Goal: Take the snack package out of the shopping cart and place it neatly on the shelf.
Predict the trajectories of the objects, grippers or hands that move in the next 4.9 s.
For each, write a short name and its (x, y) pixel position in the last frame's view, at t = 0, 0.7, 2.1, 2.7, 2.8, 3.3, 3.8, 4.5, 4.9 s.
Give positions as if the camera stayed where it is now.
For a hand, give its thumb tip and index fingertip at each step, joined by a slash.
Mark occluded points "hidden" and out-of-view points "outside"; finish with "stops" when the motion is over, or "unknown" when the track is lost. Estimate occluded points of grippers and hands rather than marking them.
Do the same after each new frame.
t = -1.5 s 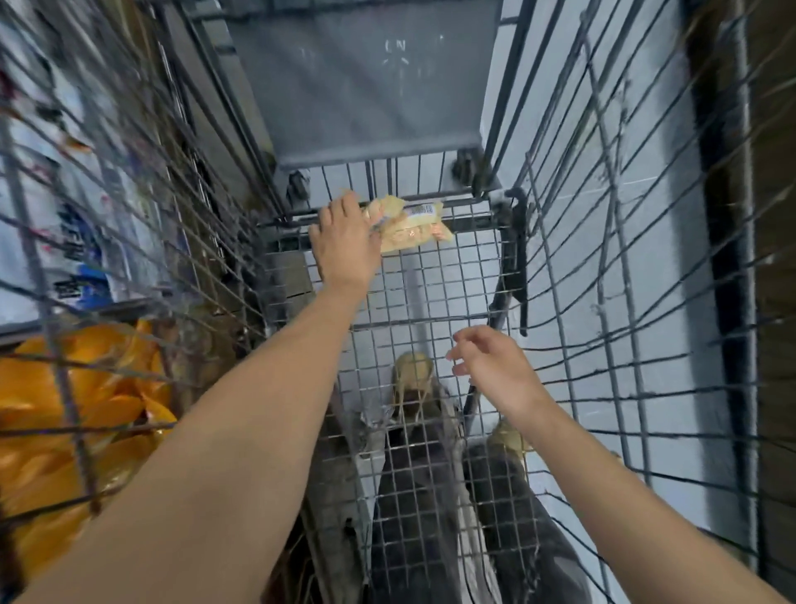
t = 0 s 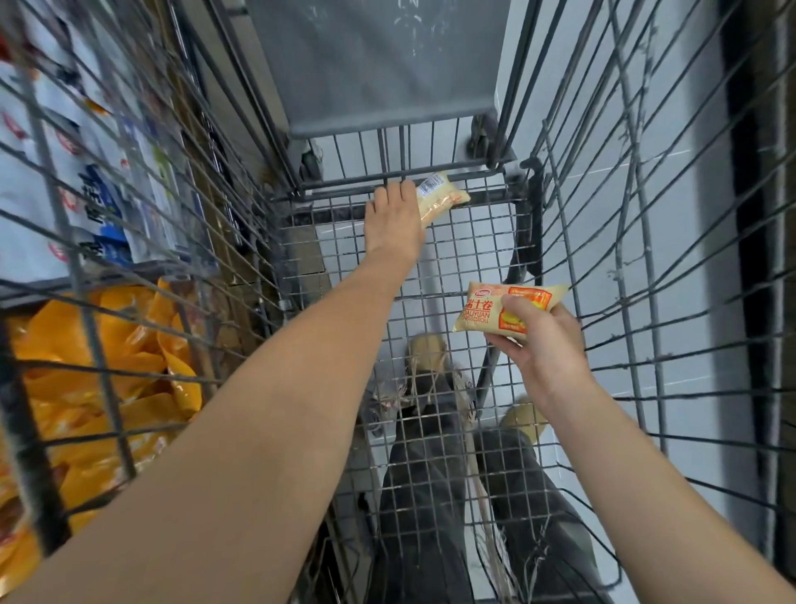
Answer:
cream and orange Swiss roll packet: (510, 309) (539, 383) hidden hidden hidden hidden hidden hidden hidden
cream and orange Swiss roll packet: (433, 199) (449, 371) hidden hidden hidden hidden hidden hidden hidden
left hand: (415, 227)/(405, 181) (386, 375)/(435, 397) unknown
right hand: (504, 297)/(509, 288) (520, 375)/(538, 368) unknown

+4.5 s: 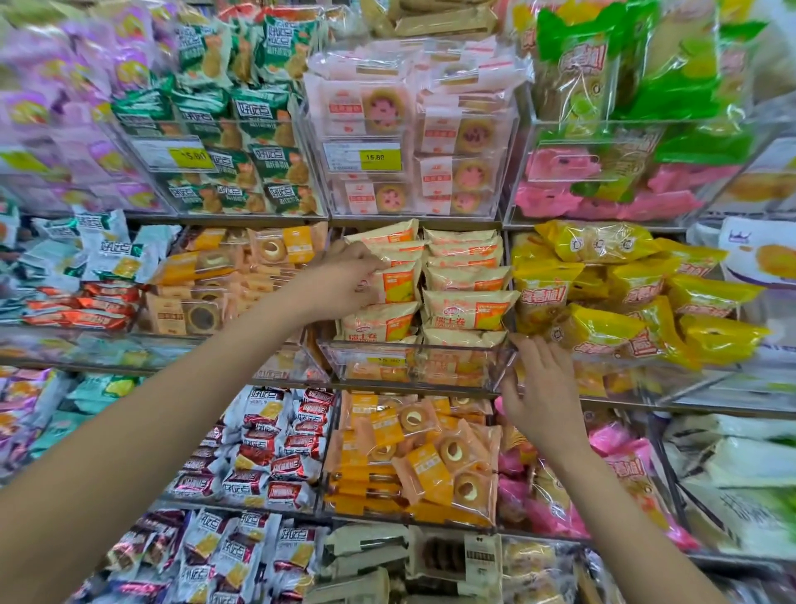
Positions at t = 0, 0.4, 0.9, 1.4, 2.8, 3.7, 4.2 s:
left hand: (376, 286)/(386, 260) (383, 232)/(388, 216) (383, 224)/(397, 220) (393, 230)/(410, 229) (400, 324)/(401, 288) (410, 302)/(401, 281) (391, 300)/(389, 283)

